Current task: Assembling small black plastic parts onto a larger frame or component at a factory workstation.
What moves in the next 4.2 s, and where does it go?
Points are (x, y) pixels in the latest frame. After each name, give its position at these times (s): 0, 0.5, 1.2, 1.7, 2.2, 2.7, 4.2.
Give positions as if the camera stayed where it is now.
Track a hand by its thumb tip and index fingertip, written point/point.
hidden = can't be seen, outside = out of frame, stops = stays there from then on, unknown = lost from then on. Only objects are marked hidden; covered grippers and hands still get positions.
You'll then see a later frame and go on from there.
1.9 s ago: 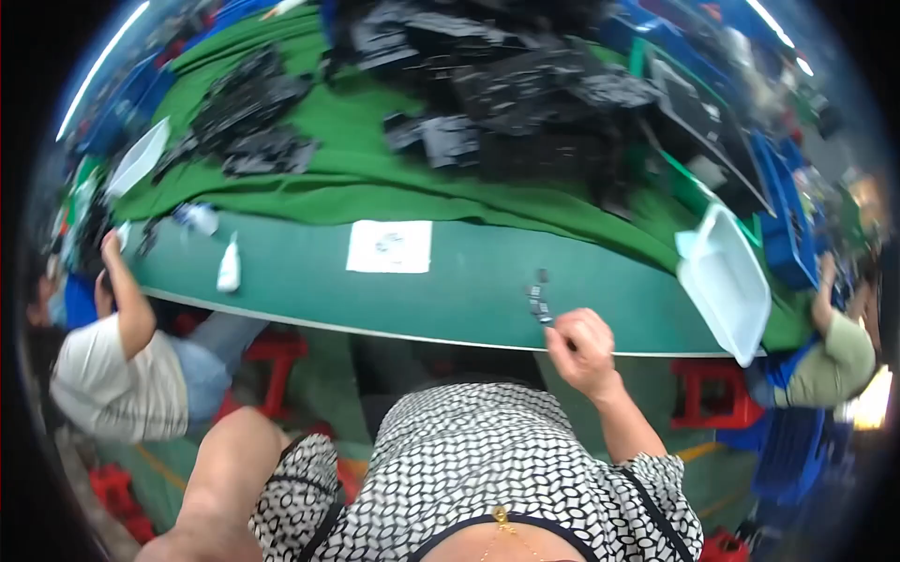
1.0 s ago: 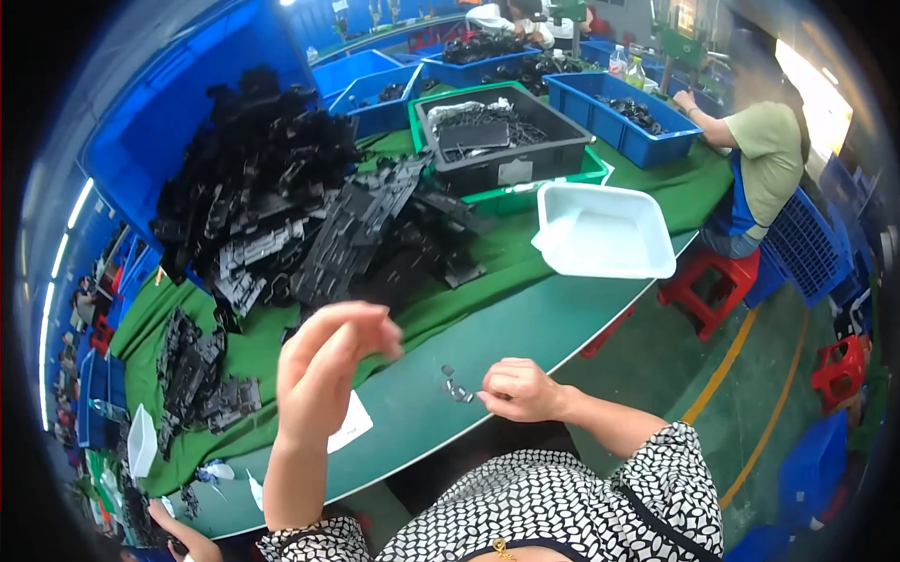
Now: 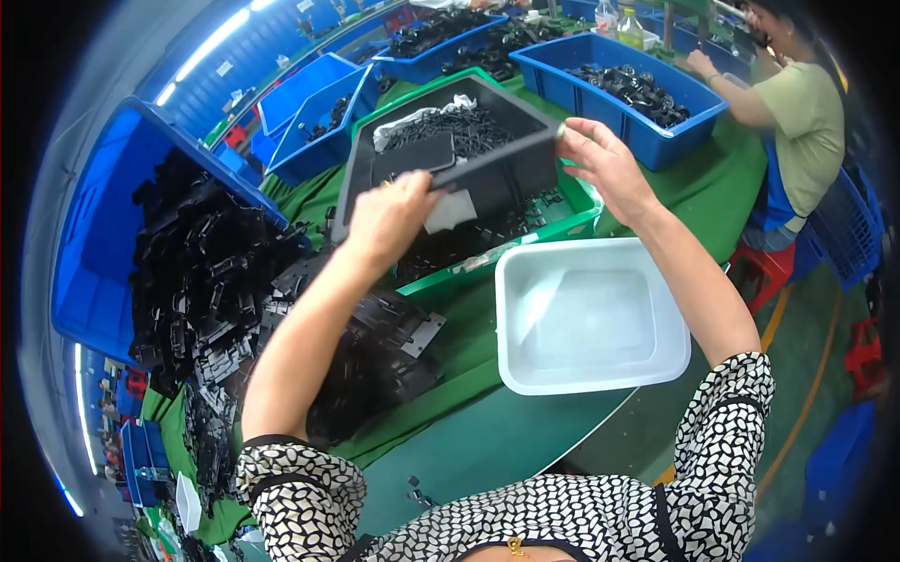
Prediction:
black plastic crate: (450, 166) (450, 134) (453, 126) (451, 121) (444, 117) (481, 114) (433, 186)
bunch of black plastic sprues with small tabs: hidden hidden hidden (446, 190) (413, 217) (417, 256) (383, 383)
left hand: (438, 194)/(418, 188) (418, 124)/(402, 123) (432, 121)/(408, 123) (427, 106)/(404, 108) (429, 104)/(414, 96) (456, 157)/(439, 158) (387, 464)/(398, 454)
right hand: (568, 137)/(563, 130) (469, 199)/(485, 155) (475, 204)/(457, 189) (476, 203)/(446, 193) (472, 205)/(432, 196) (472, 248)/(423, 234) (431, 390)/(394, 379)

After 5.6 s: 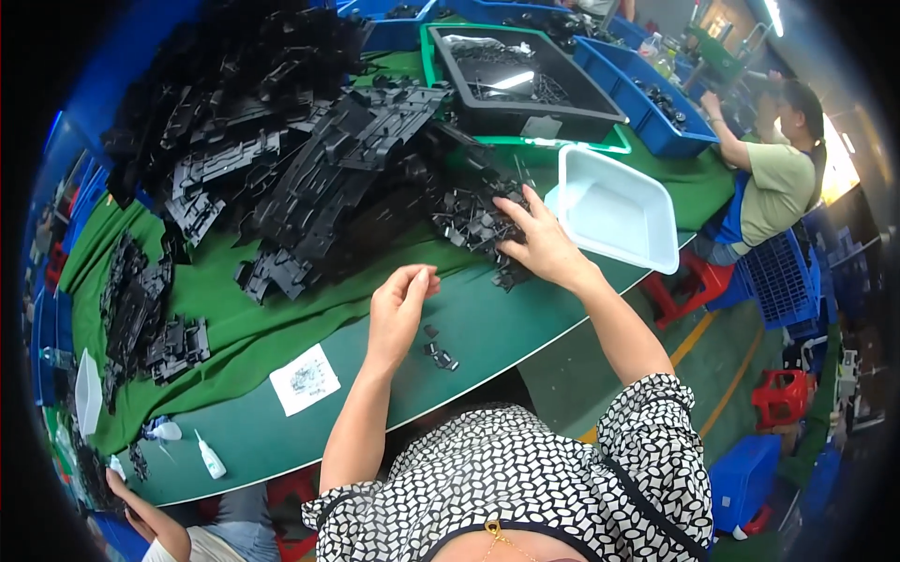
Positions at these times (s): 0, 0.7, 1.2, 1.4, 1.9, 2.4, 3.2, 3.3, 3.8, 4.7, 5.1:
small black sprue with tabs: hidden hidden hidden hidden (510, 190) (427, 294) (419, 290) (423, 293) (425, 297) (444, 306) (423, 309)
right hand: (511, 241)/(506, 202) (504, 240)/(500, 223) (498, 240)/(501, 221) (500, 239)/(497, 217) (519, 198)/(514, 192) (444, 291)/(437, 289) (436, 310)/(447, 341) (439, 309)/(452, 340) (451, 305)/(464, 333) (453, 290)/(459, 326) (483, 265)/(479, 300)

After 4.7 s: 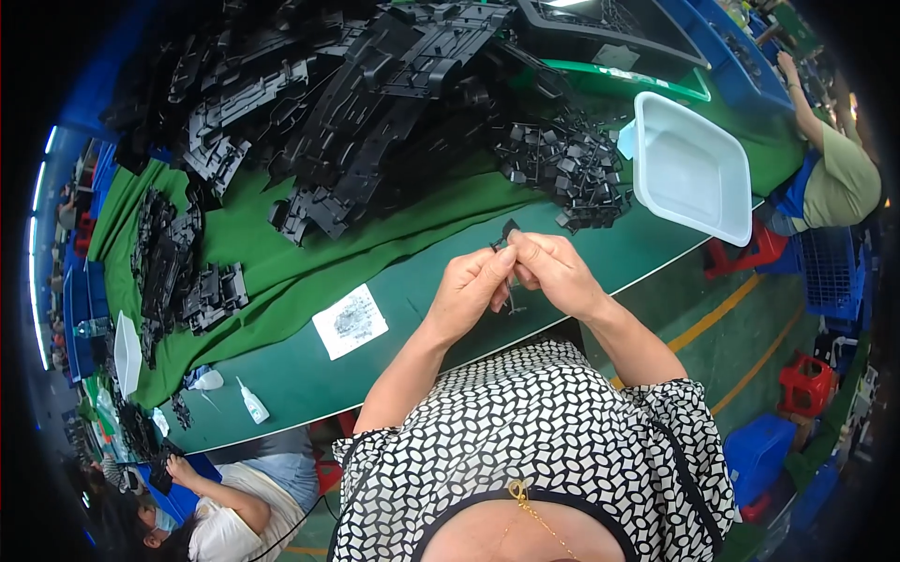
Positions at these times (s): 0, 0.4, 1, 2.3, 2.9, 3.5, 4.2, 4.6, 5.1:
small black sprue with tabs: (503, 253) (481, 257) (492, 275) hidden hidden hidden hidden hidden hidden
small black sprue with tabs: hidden hidden hidden (579, 215) (506, 250) (506, 268) (471, 263) (478, 268) (477, 245)
left hand: (505, 253)/(507, 286) (487, 248)/(476, 292) (468, 239)/(475, 287) (524, 245)/(544, 257) (495, 237)/(503, 253) (496, 236)/(514, 262) (450, 224)/(465, 264) (436, 216)/(456, 256) (470, 229)/(486, 266)
right hand: (515, 237)/(518, 276) (548, 208)/(543, 249) (536, 219)/(538, 255) (603, 215)/(599, 204) (521, 262)/(521, 239) (509, 236)/(511, 264) (545, 206)/(547, 245) (505, 233)/(497, 269) (497, 233)/(494, 262)

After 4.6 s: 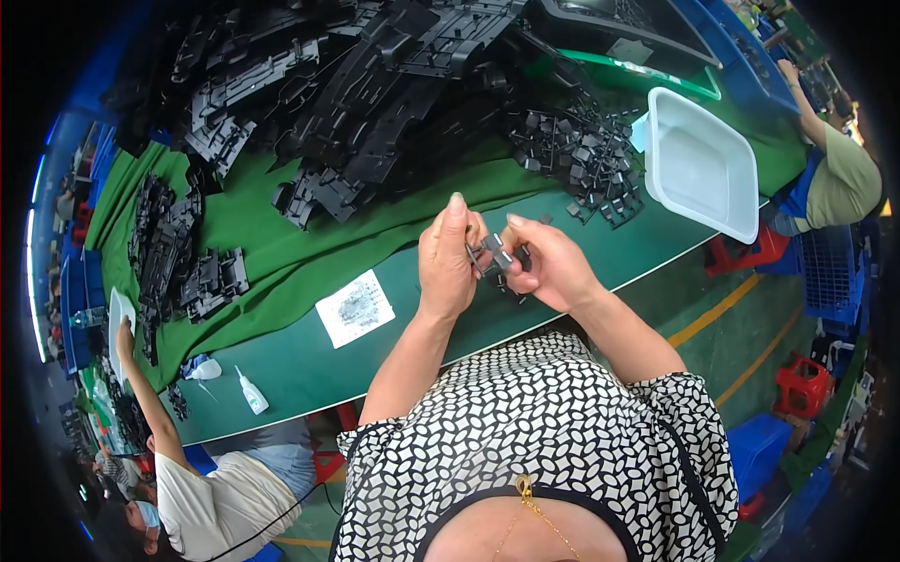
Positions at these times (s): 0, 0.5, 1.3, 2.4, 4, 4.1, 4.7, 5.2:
small black sprue with tabs: (492, 254) (491, 231) (483, 229) (462, 230) hidden hidden hidden hidden
small black sprue with tabs: hidden hidden hidden hidden (506, 244) (505, 244) (501, 249) (506, 265)
left hand: (451, 199)/(469, 242) (485, 214)/(499, 253) (489, 215)/(498, 252) (474, 208)/(491, 193) (494, 220)/(507, 243) (486, 217)/(497, 243) (482, 222)/(482, 259) (478, 218)/(489, 260)
right hand: (519, 220)/(511, 256) (513, 219)/(508, 249) (515, 226)/(519, 261) (594, 190)/(583, 196) (516, 220)/(504, 245) (527, 213)/(515, 241) (513, 211)/(511, 246) (514, 216)/(505, 256)

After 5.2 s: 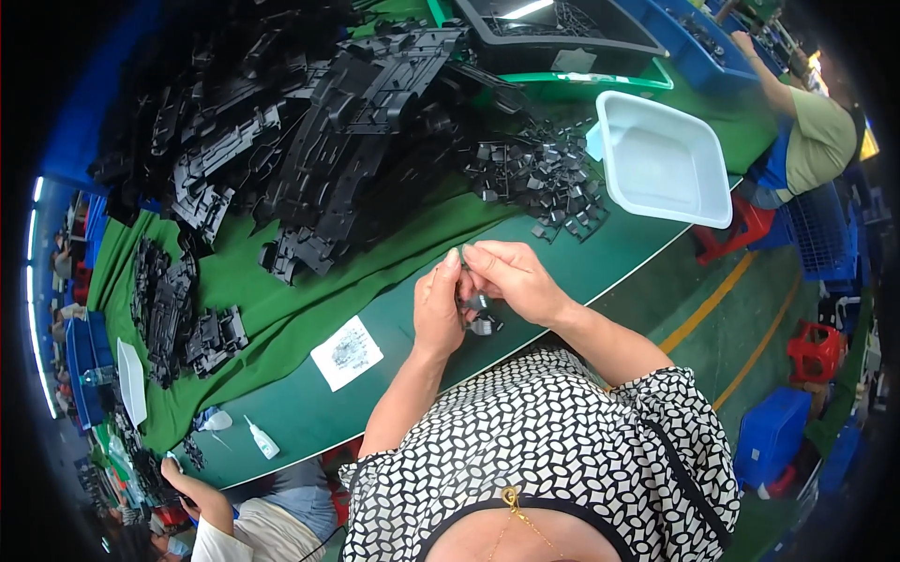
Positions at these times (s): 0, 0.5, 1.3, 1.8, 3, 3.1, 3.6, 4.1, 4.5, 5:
small black sprue with tabs: (475, 295) (464, 292) (459, 273) (450, 264) (433, 279) (434, 279) hidden hidden hidden hidden
small black sprue with tabs: hidden hidden hidden hidden hidden hidden (461, 256) (459, 254) (470, 280) (460, 277)
left hand: (445, 254)/(461, 292) (426, 243)/(444, 282) (441, 241)/(450, 276) (453, 254)/(464, 281) (425, 248)/(444, 275) (428, 249)/(446, 270) (471, 251)/(472, 278) (456, 253)/(456, 283) (458, 275)/(446, 301) (456, 264)/(463, 288)
right hand: (475, 248)/(473, 286) (473, 251)/(468, 284) (500, 226)/(499, 256) (473, 257)/(469, 286) (510, 193)/(525, 203) (509, 193)/(524, 202) (489, 262)/(501, 260) (485, 281)/(494, 275) (506, 288)/(500, 301) (501, 285)/(493, 304)

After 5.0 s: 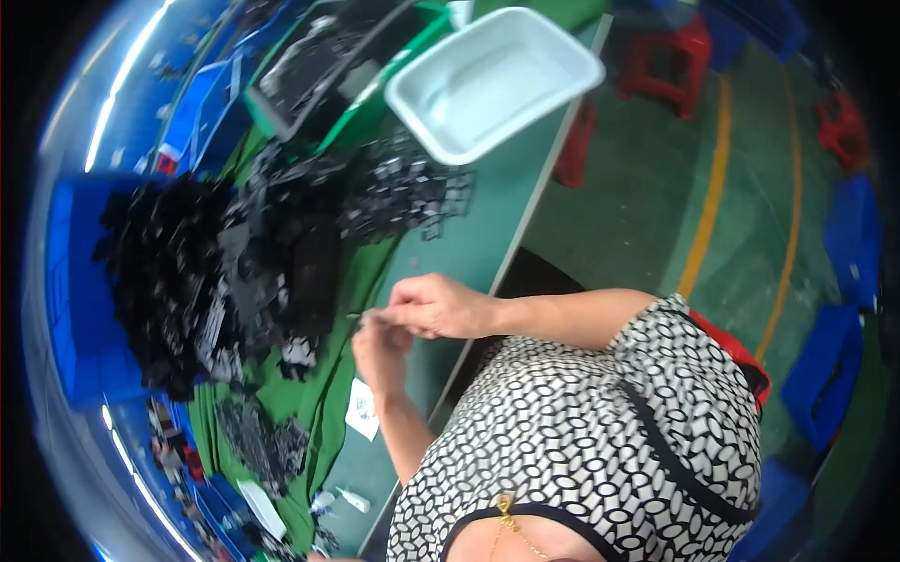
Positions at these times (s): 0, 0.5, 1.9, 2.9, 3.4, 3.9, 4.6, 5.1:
small black sprue with tabs: (368, 320) (374, 299) (370, 309) (354, 322) (384, 310) (391, 300) stops
left hand: (370, 310)/(390, 322) (386, 303)/(402, 317) (387, 308)/(403, 329) (356, 315)/(373, 336) (367, 305)/(404, 318) (369, 290)/(401, 306) stops
right hand: (388, 312)/(403, 325) (392, 296)/(389, 288) (379, 291)/(395, 311) (384, 273)/(400, 291) (378, 296)/(397, 305) (382, 276)/(397, 293) (375, 258)/(390, 285) (387, 284)/(401, 296)

